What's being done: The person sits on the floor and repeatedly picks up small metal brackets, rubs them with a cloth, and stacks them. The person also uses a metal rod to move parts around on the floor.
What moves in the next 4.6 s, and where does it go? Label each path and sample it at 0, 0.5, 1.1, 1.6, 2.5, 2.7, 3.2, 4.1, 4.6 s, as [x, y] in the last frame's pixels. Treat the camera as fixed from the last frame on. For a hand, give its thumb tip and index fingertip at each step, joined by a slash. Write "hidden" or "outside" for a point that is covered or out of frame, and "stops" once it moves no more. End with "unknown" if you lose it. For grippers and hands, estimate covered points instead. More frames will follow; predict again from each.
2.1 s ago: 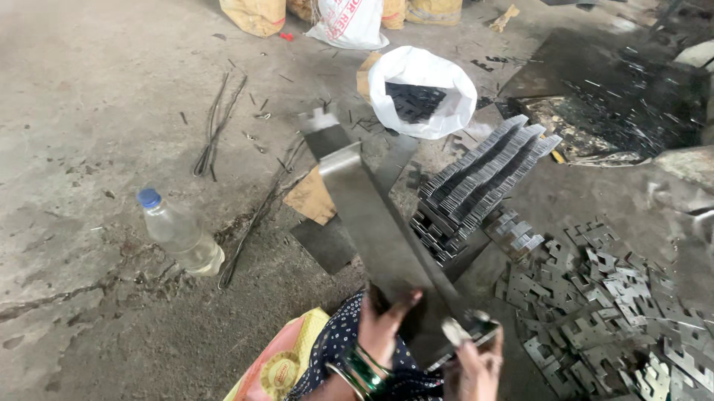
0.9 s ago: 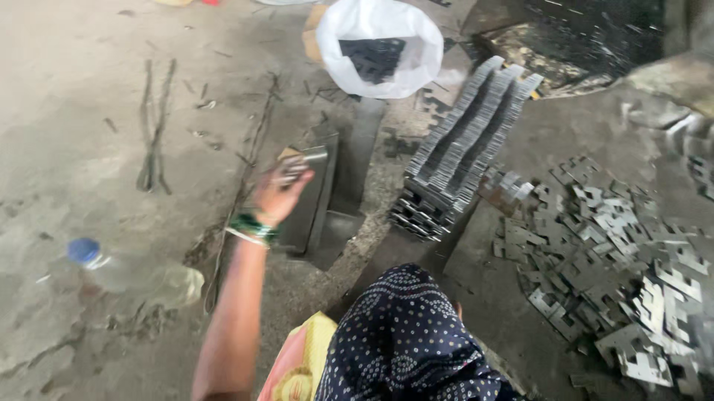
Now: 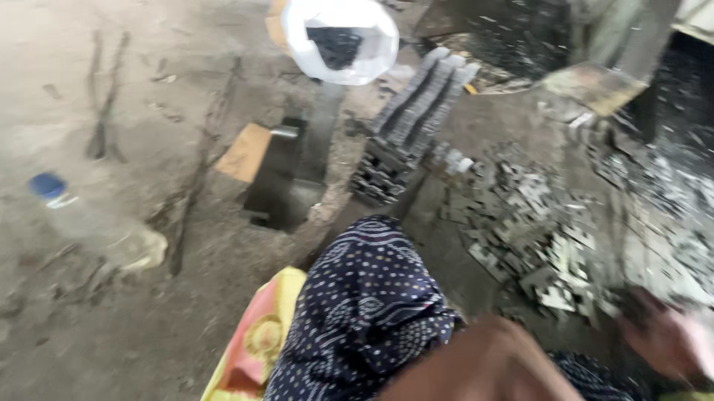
left hand: outside/[645, 399] [461, 292]/[468, 281] [428, 335]/[432, 323] [432, 336]/[434, 328] [479, 286]/[478, 276] [478, 259]/[477, 254] [482, 277]/[479, 273] [469, 264]/[468, 262] [458, 261]/[456, 265]
right hand: [577, 305]/[585, 280] [525, 311]/[530, 305] [517, 314]/[522, 307] [517, 315]/[522, 307] [525, 313]/[527, 308] [538, 319]/[544, 315] [554, 324]/[571, 346] [521, 296]/[522, 279] [523, 307]/[518, 294]

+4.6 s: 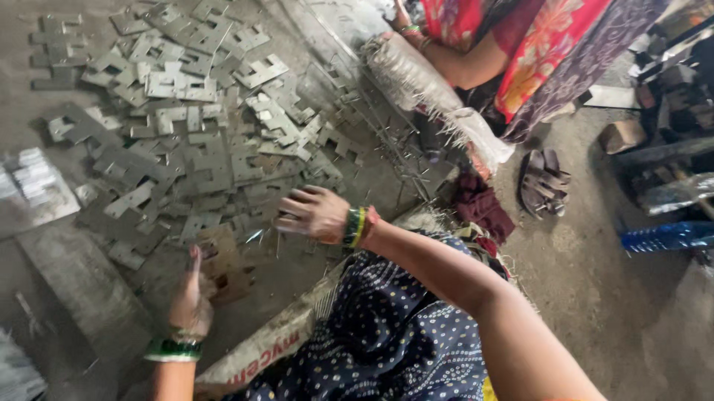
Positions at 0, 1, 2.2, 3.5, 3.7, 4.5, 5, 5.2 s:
bunch of E-shaped metal brackets: [223, 264] [239, 277] [230, 248] [228, 253] [227, 254] [226, 258] stops
left hand: [207, 260]/[211, 251] [201, 263]/[208, 262] [226, 280]/[213, 279] [234, 284]/[221, 278] [231, 288]/[214, 280] [225, 287]/[210, 284] [228, 283]/[208, 276] [196, 264]/[170, 266]
right hand: [307, 227]/[291, 222] [276, 246]/[263, 226] [247, 273]/[243, 264] [248, 273]/[241, 266] [246, 274]/[240, 266] stops

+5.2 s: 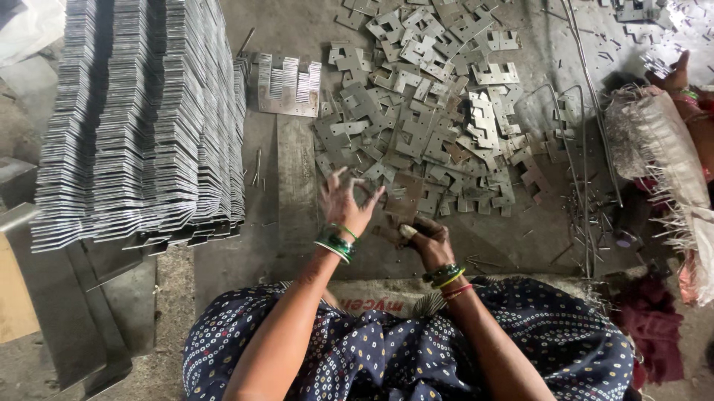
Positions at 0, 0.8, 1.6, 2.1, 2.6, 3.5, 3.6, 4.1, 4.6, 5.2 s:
bunch of E-shaped metal brackets: [402, 207] [384, 201] [383, 205] [380, 211] [379, 224] [385, 220] [388, 223] [390, 207] [386, 211] [386, 216]
left hand: [383, 193]/[364, 184] [372, 195]/[366, 184] [382, 201]/[376, 191] [384, 204]/[365, 200] [386, 207]/[367, 204] [379, 193]/[391, 204] [382, 205]/[387, 207] [390, 210]/[378, 197] [390, 205]/[395, 201] [382, 197]/[390, 203]
right hand: [405, 229]/[403, 219] [421, 223]/[423, 216] [495, 182]/[496, 169] [526, 171]/[519, 165] [491, 143]/[506, 137] [472, 195]/[466, 173] [488, 182]/[483, 156] [478, 181]/[477, 166] [505, 217]/[499, 189] [487, 213]/[487, 204]

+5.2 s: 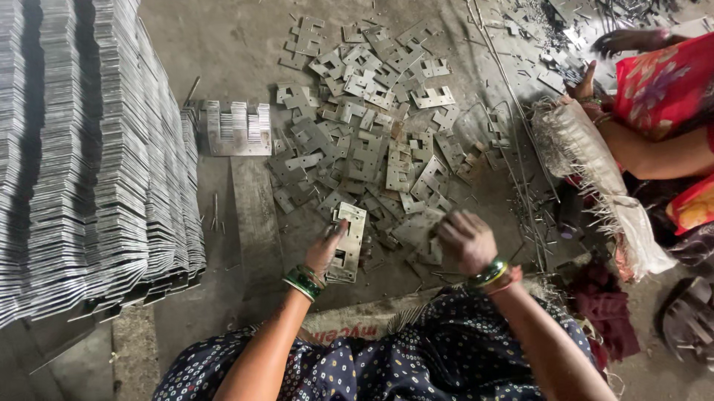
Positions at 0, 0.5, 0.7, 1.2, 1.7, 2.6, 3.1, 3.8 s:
bunch of E-shaped metal brackets: [347, 243] [346, 247] [348, 244] [354, 256] [345, 242] [334, 232] [337, 233] [343, 229]
left hand: [340, 225]/[349, 229] [339, 222]/[351, 222] [338, 222]/[349, 220] [346, 232]/[356, 223] [337, 228]/[344, 220] [323, 221]/[333, 214] [328, 224]/[339, 219] [325, 218]/[336, 207]
right hand: [439, 228]/[438, 219] [432, 235]/[448, 214] [426, 238]/[430, 222] [437, 242]/[420, 230] [428, 182]/[438, 178] [401, 174]/[414, 157] [417, 185]/[419, 181] [419, 211]/[415, 195]

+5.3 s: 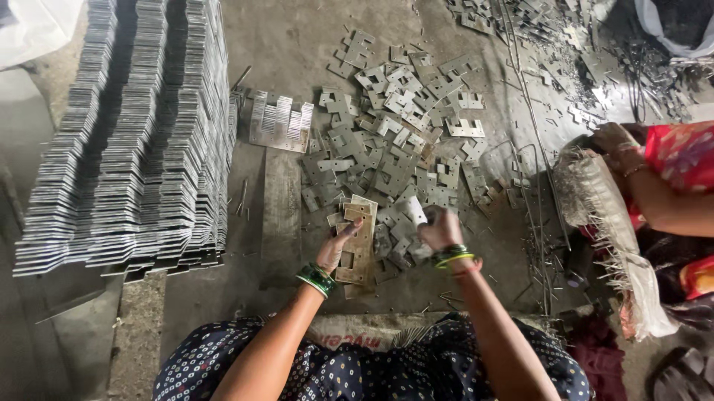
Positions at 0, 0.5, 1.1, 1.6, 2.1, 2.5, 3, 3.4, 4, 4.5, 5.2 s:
bunch of E-shaped metal brackets: [356, 244] [363, 250] [361, 252] [359, 251] [361, 245] [364, 246] [361, 234] [355, 235] [351, 232] stops
left hand: [348, 227]/[359, 220] [357, 239]/[367, 240] [346, 228]/[359, 222] [347, 231]/[363, 227] [345, 223]/[359, 226] [344, 220]/[357, 213] [327, 206]/[333, 195] [332, 209]/[342, 199] [329, 202]/[350, 205] [332, 205]/[342, 197] [335, 211]/[347, 206]
right hand: [411, 231]/[418, 216] [402, 236]/[410, 215] [421, 245]/[403, 229] [424, 246]/[407, 222] [433, 243]/[434, 224] [390, 249]/[385, 232] [408, 235]/[404, 215] [386, 244]/[396, 232] [401, 214]/[402, 208] [393, 240]/[395, 235] [384, 247]/[389, 234]

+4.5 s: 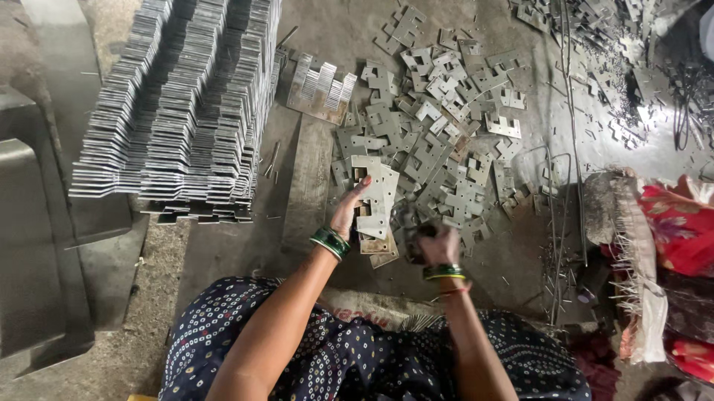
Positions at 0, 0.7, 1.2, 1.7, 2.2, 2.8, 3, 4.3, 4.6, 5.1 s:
bunch of E-shaped metal brackets: [376, 209] [376, 212] [389, 217] [392, 271] [378, 258] [379, 249] [380, 243] [379, 253] stops
left hand: [364, 184]/[372, 178] [368, 191]/[378, 188] [392, 211]/[382, 204] [370, 275]/[375, 261] [382, 240]/[358, 232] [347, 211]/[355, 203] [351, 213]/[357, 200] [352, 145]/[348, 123] [352, 148]/[343, 133] [367, 166]/[355, 150]
right hand: [415, 230]/[418, 226] [403, 236]/[411, 224] [414, 229]/[417, 208] [394, 280]/[416, 235] [396, 275]/[400, 254] [391, 274]/[416, 238] [387, 271]/[412, 230] [385, 269]/[393, 241] stops

